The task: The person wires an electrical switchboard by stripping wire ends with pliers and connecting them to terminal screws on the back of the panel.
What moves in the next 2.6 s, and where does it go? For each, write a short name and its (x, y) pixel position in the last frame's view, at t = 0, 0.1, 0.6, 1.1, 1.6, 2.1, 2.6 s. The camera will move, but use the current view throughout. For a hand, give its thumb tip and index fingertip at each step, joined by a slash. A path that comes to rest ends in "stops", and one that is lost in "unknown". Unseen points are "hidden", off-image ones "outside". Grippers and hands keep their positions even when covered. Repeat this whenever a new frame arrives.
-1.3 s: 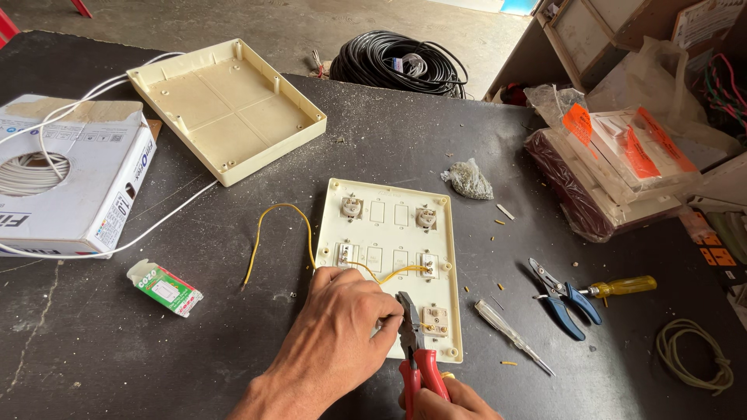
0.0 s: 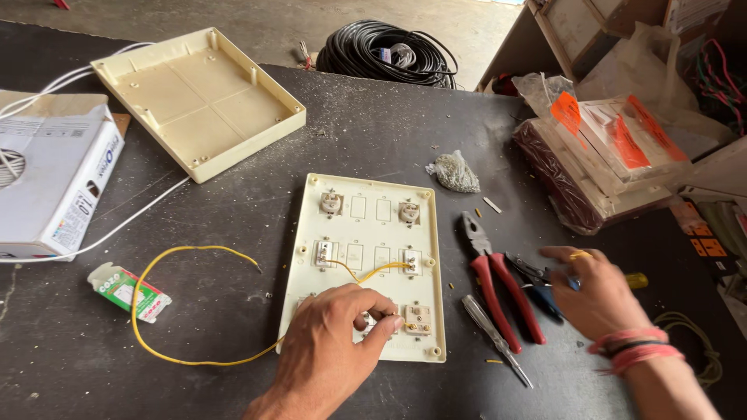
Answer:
blue-handled wire stripper: (536, 281) (535, 283) (591, 247) (445, 305) (438, 311) (431, 311) (434, 328)
left hand: (393, 326)/(386, 319) (400, 322)/(393, 317) (401, 309)/(396, 300) (401, 318)/(391, 309) stops
right hand: (548, 271)/(543, 254) (540, 292)/(550, 267) (586, 244)/(575, 255) (462, 327)/(435, 283) (453, 337)/(432, 284) (449, 334)/(429, 287) (419, 336)/(428, 310)

